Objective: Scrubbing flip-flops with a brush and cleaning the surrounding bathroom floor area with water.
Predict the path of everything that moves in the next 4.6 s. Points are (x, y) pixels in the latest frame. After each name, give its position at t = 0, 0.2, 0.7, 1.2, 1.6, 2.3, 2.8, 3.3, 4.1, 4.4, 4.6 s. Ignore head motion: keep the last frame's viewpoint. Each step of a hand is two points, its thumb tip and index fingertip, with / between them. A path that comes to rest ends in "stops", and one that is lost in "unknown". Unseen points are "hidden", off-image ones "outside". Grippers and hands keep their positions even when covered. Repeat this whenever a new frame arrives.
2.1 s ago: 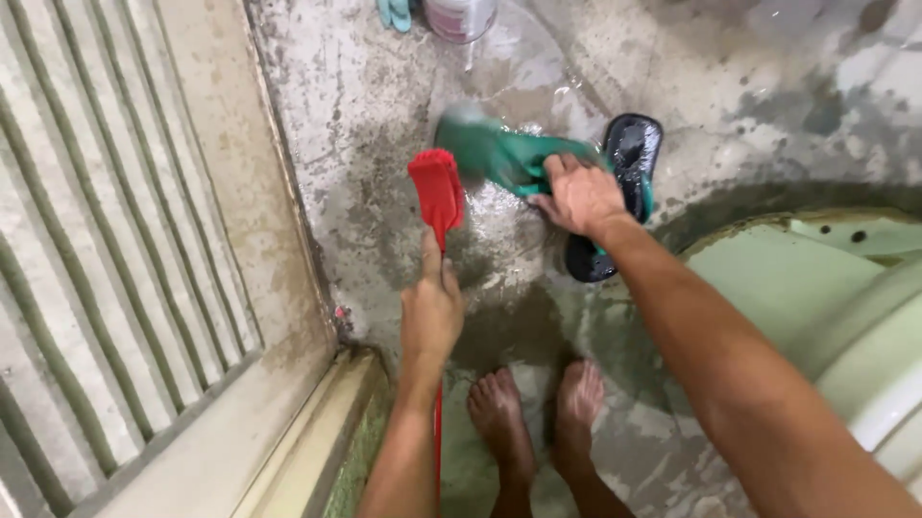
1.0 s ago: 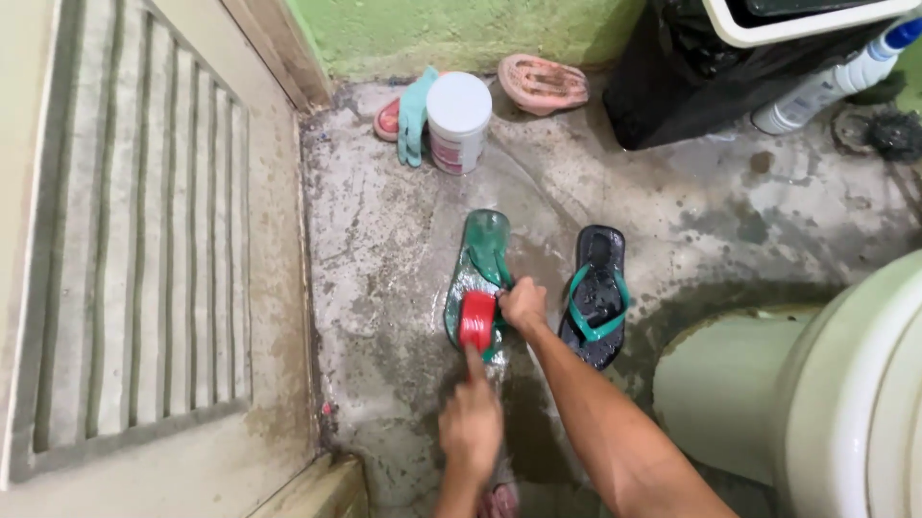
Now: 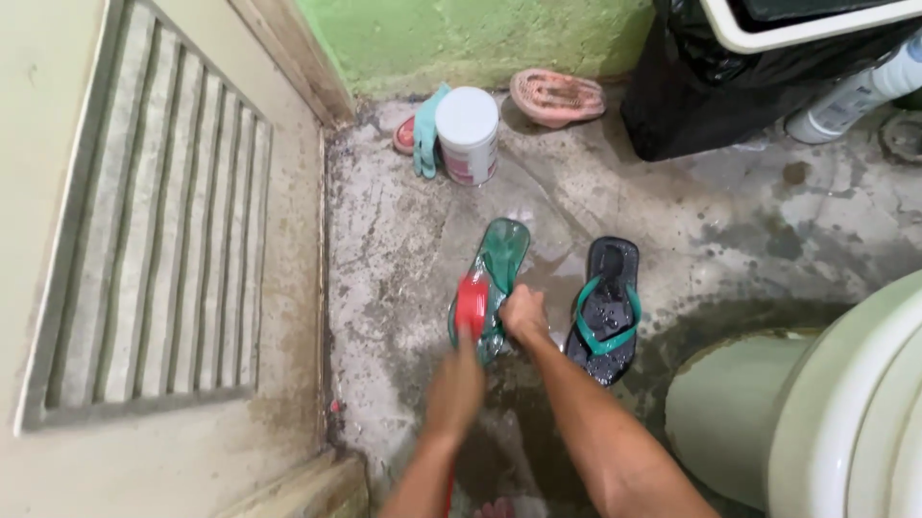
red long-handled brush: (470, 314) (465, 304) (469, 338) (467, 377) (478, 362) (470, 256) (476, 278) (464, 302) (471, 305) (453, 286) (470, 348)
left hand: (467, 361)/(454, 323) (466, 356)/(454, 324) (472, 387)/(452, 347) (465, 432)/(450, 380) (479, 411)/(461, 366) (476, 294)/(466, 282) (478, 330)/(463, 297) (469, 353)/(456, 315) (472, 370)/(457, 332) (456, 345)/(442, 314) (467, 404)/(449, 352)

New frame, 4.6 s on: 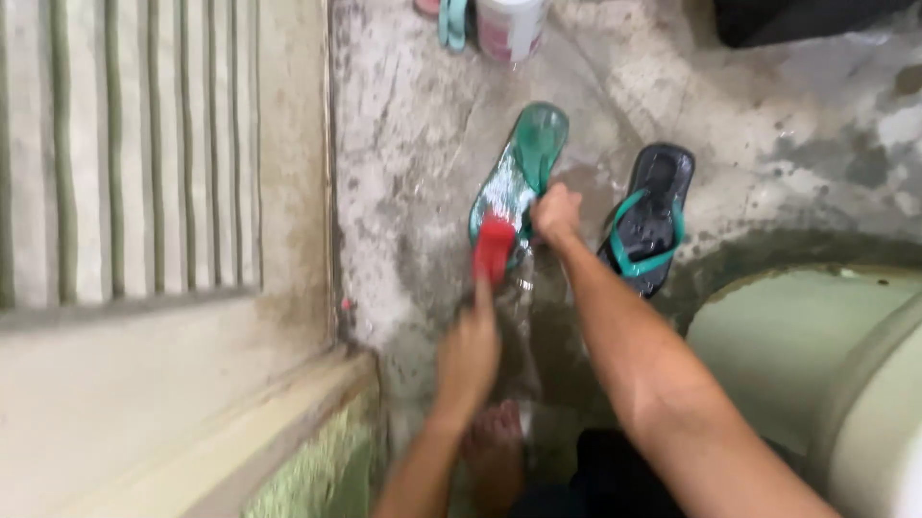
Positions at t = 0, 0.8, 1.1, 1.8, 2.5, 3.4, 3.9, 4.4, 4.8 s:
red long-handled brush: (493, 253) (511, 185) (514, 144) (452, 260) (460, 246) (473, 159) (483, 193) (477, 243) (467, 248)
green flip-flop: (521, 183) (540, 171) (544, 172) (517, 178) (503, 231) (503, 244) (509, 241) (505, 241) (499, 238)
left hand: (481, 313)/(468, 254) (500, 245)/(490, 203) (508, 203)/(498, 177) (462, 316)/(442, 283) (471, 308)/(449, 271) (478, 215)/(462, 189) (477, 244)/(464, 204) (473, 286)/(459, 238) (461, 305)/(449, 260)
right hand: (532, 205)/(543, 205) (537, 199)/(549, 196) (540, 201)/(551, 200) (551, 213)/(521, 177) (507, 232)/(535, 191) (506, 253)/(539, 220) (506, 250)/(538, 219) stops

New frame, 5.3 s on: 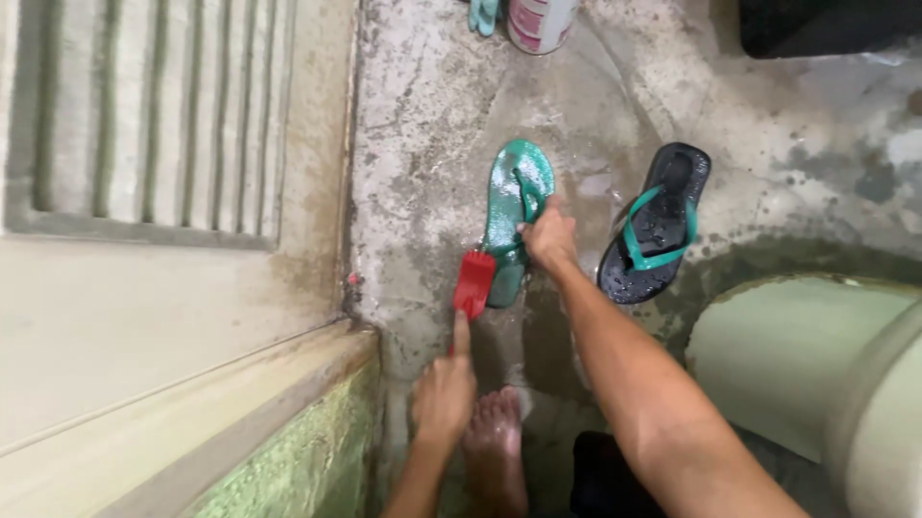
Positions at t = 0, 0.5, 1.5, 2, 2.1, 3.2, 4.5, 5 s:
red long-handled brush: (471, 291) (467, 307) (492, 264) (524, 246) (518, 250) (462, 274) (527, 200) (511, 290)
green flip-flop: (514, 220) (514, 205) (532, 218) (511, 230) (508, 228) (529, 222) (552, 223) (531, 236)
left hand: (463, 351)/(454, 292) (472, 388)/(447, 339) (471, 340)/(470, 285) (490, 308)/(493, 261) (487, 310)/(492, 266) (465, 337)/(448, 300) (514, 243)/(506, 221) (492, 355)/(489, 298)
right hand: (523, 227)/(555, 202) (542, 196)/(556, 159) (550, 190)/(561, 163) (556, 250)/(541, 178) (560, 247)/(537, 182) (540, 264)/(585, 244) (537, 253)/(544, 247) (532, 254)/(542, 247)

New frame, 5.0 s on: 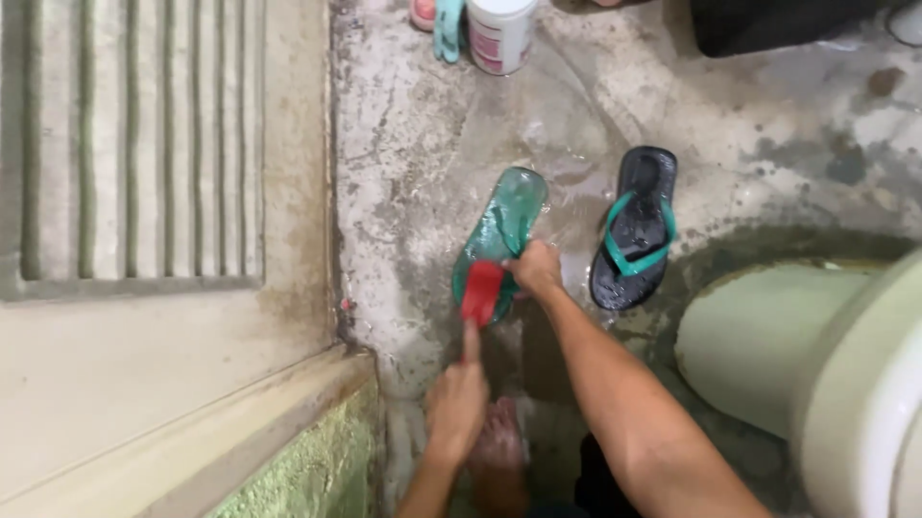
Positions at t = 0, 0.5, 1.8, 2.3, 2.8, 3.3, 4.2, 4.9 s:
red long-handled brush: (481, 296) (516, 223) (531, 161) (511, 225) (587, 392) outside outside (599, 341)
green flip-flop: (501, 242) (514, 259) (519, 252) (524, 263) (535, 204) stops
left hand: (471, 362)/(461, 308) (497, 275)/(495, 233) (509, 211)/(506, 188) (515, 236)/(506, 225) unknown
right hand: (504, 259)/(515, 251) (511, 293)/(543, 255) (508, 288)/(540, 260) (516, 290)/(550, 276) (609, 325)/(587, 303) (692, 421)/(668, 421) (862, 406)/(795, 429) (604, 324)/(587, 325)

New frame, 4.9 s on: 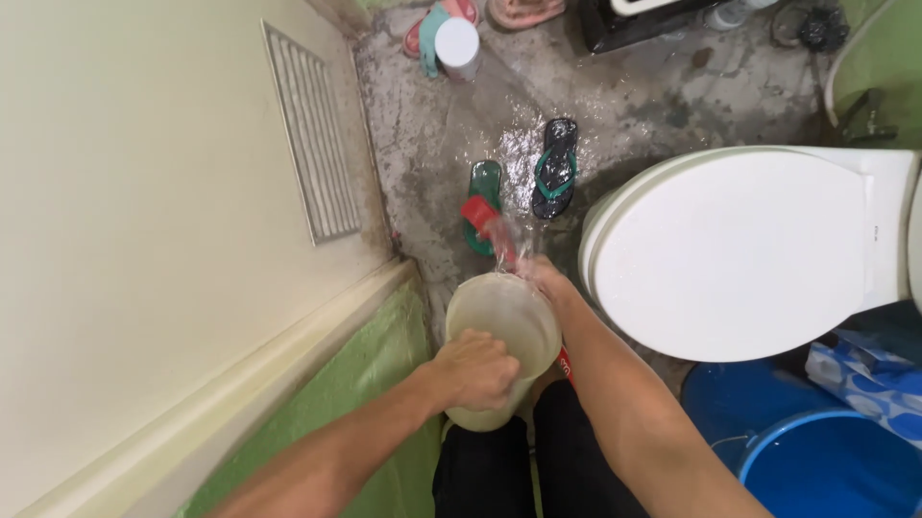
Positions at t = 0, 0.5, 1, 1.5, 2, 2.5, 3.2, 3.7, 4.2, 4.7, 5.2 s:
red long-handled brush: (516, 268) (532, 342) (527, 373) (522, 347) (537, 316) (542, 286) (527, 265) (528, 252) (529, 235) (523, 235) (539, 301)
translucent beige plastic pail: (500, 342) (473, 362) (460, 387) (460, 373) (467, 312) (480, 268) (434, 252) (416, 262) (496, 137) (909, 112) (906, 324)
left hand: (499, 389)/(489, 382) (478, 412)/(473, 406) (470, 429)/(473, 423) (478, 413)/(487, 406) (485, 352)/(489, 350) (490, 322)/(502, 321) (473, 291)/(477, 295) (448, 283)/(452, 271) (493, 179)/(494, 173) (803, 171)/(826, 168) (852, 336)/(851, 342)
right hand: (516, 260)/(511, 262) (499, 277)/(503, 290) (499, 314)/(505, 319) (508, 301)/(509, 306) (528, 271)/(524, 276) (533, 234)/(528, 239) (524, 225)/(522, 237) (529, 224)/(528, 235) (527, 219)/(522, 228) (567, 166)/(557, 175) (613, 182)/(599, 187)

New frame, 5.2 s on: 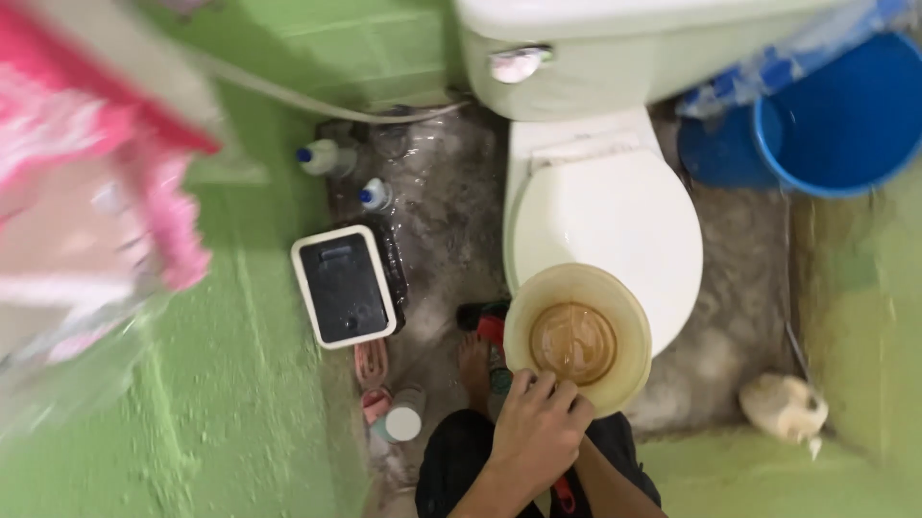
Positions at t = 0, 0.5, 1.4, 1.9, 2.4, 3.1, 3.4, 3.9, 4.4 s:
red long-handled brush: (563, 494) (619, 442) (735, 378) (785, 395) (792, 398) (794, 349) (661, 414) (554, 438) (498, 413)
translucent beige plastic pail: (576, 341) (721, 297) outside hidden hidden hidden hidden hidden hidden
left hand: (573, 416)/(578, 414) (706, 375)/(725, 364) outside unknown
right hand: (480, 400)/(483, 411) (609, 391)/(606, 404) (737, 372)/(726, 374) (789, 392)/(780, 389) (796, 392)/(782, 388) (764, 355)/(749, 361) (707, 401)/(691, 406) (641, 462)/(632, 449) (541, 416)/(543, 406)

